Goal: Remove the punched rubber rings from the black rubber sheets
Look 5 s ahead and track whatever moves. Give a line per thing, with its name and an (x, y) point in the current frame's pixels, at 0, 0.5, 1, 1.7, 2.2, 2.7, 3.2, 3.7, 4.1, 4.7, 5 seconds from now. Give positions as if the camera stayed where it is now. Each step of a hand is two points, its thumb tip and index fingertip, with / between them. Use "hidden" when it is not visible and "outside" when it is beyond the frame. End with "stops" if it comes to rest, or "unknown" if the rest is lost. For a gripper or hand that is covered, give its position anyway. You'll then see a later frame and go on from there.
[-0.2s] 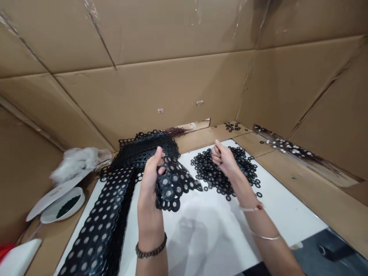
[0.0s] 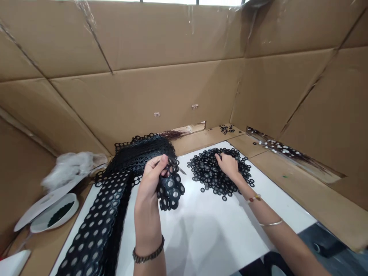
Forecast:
black punched rubber sheet: (170, 186) (172, 180) (167, 179) (155, 183) (160, 180) (175, 182) (164, 179) (171, 185) (176, 185) (169, 181) (169, 184)
left hand: (166, 154)/(166, 170) (158, 147)/(164, 169) (160, 148)/(160, 162) (146, 152)/(147, 169) (153, 154)/(151, 173) (173, 159)/(171, 175) (153, 152)/(152, 176) (164, 152)/(164, 175) (169, 163)/(161, 179) (168, 165)/(158, 174) (172, 169)/(161, 174)
right hand: (217, 155)/(220, 160) (181, 152)/(182, 167) (166, 144)/(161, 163) (165, 149)/(167, 166) (168, 150)/(161, 166) (163, 159)/(173, 172) (183, 148)/(185, 152) (164, 156)/(177, 168) (181, 143)/(185, 161) (174, 146)/(178, 160) (167, 153)/(177, 165)

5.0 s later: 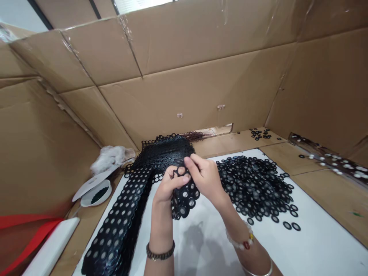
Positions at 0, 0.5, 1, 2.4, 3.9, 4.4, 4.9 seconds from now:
black punched rubber sheet: (184, 195) (176, 193) (173, 192) (193, 187) (170, 191) (183, 195) (178, 197)
left hand: (188, 178)/(177, 180) (164, 178)/(159, 181) (160, 171)/(154, 180) (197, 170)/(187, 180) (172, 174)/(164, 161) (172, 158)/(175, 178) (176, 178)/(170, 165)
right hand: (184, 160)/(194, 173) (215, 140)/(209, 149) (217, 151)/(215, 154) (197, 152)/(205, 147) (202, 147)/(201, 154) (202, 144)/(206, 162) (182, 158)/(188, 173)

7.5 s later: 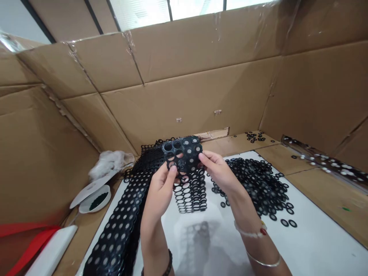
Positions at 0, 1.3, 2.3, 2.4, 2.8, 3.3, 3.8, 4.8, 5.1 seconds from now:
black punched rubber sheet: (186, 167) (185, 169) (184, 173) (185, 179) (175, 168) (194, 187) (182, 197) (196, 181) (184, 185)
left hand: (179, 165)/(181, 156) (193, 174)/(192, 165) (181, 163)/(182, 156) (183, 162)/(183, 155) (168, 158)/(166, 153) (191, 167)/(196, 161) (175, 175)/(177, 170) (193, 168)/(194, 165) (186, 170)/(180, 165)
right hand: (198, 156)/(190, 161) (191, 169)/(184, 161) (190, 169)/(182, 176) (189, 170)/(182, 178) (228, 178)/(229, 180) (193, 163)/(186, 159) (219, 150)/(217, 152) (190, 156)/(190, 175) (198, 149)/(202, 168)

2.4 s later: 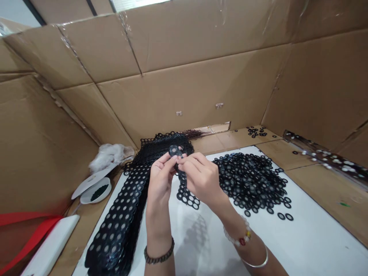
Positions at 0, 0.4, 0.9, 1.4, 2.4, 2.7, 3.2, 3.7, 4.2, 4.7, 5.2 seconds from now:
black punched rubber sheet: (183, 173) (173, 162) (191, 181) (179, 191) (194, 175) (182, 179) (186, 183) (190, 180) (184, 185) (191, 183) (188, 184)
left hand: (181, 156)/(181, 149) (166, 152)/(164, 147) (190, 162)/(194, 156) (173, 169)/(174, 164) (191, 163)/(193, 159) (184, 164)/(178, 159) (179, 167)/(174, 162) (189, 170)/(178, 166) (173, 168)/(160, 166) (182, 169)/(178, 176) (178, 168)/(173, 175)
right hand: (187, 164)/(180, 172) (227, 174)/(228, 176) (191, 157)/(184, 153) (219, 144)/(217, 147) (188, 150)/(189, 169) (197, 144)/(201, 163) (192, 148)/(190, 171) (196, 145)/(195, 163) (195, 145)/(193, 154) (188, 152)/(182, 178) (181, 153)/(180, 174)

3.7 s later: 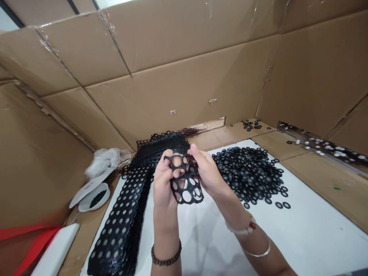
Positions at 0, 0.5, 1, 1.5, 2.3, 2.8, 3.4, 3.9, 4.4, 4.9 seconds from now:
black punched rubber sheet: (185, 179) (180, 185) (187, 183) (184, 184) (183, 176) (185, 193) (186, 189) (188, 192) (177, 187) (179, 188)
left hand: (184, 170)/(173, 167) (168, 169)/(154, 168) (177, 169)/(173, 177) (173, 168)/(168, 176) (147, 165)/(165, 162) (181, 174)/(181, 172) (173, 159)/(181, 172) (184, 155)/(182, 176) (164, 152)/(164, 175) (165, 152)/(169, 173)
right hand: (190, 144)/(190, 162) (188, 144)/(188, 153) (181, 152)/(178, 178) (175, 153)/(176, 174) (197, 143)/(205, 160) (179, 162)/(190, 172) (178, 161)/(187, 170) (184, 150)/(187, 169) (195, 154)/(195, 154) (195, 145)/(197, 158)

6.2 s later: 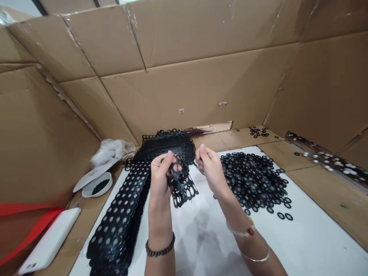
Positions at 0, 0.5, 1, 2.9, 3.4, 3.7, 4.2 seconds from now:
black punched rubber sheet: (181, 182) (194, 184) (186, 188) (189, 186) (183, 192) (188, 191) (184, 176)
handful of black rubber rings: (216, 153) (210, 157) (205, 161) hidden hidden hidden hidden
left hand: (175, 149)/(174, 170) (182, 160)/(184, 180) (159, 153)/(173, 178) (190, 159)/(187, 176) (186, 160)/(184, 173) (191, 161)/(189, 172) (183, 157)/(180, 164)
right hand: (201, 144)/(199, 160) (200, 147)/(199, 169) (202, 145)/(199, 153) (216, 146)/(213, 156) unknown

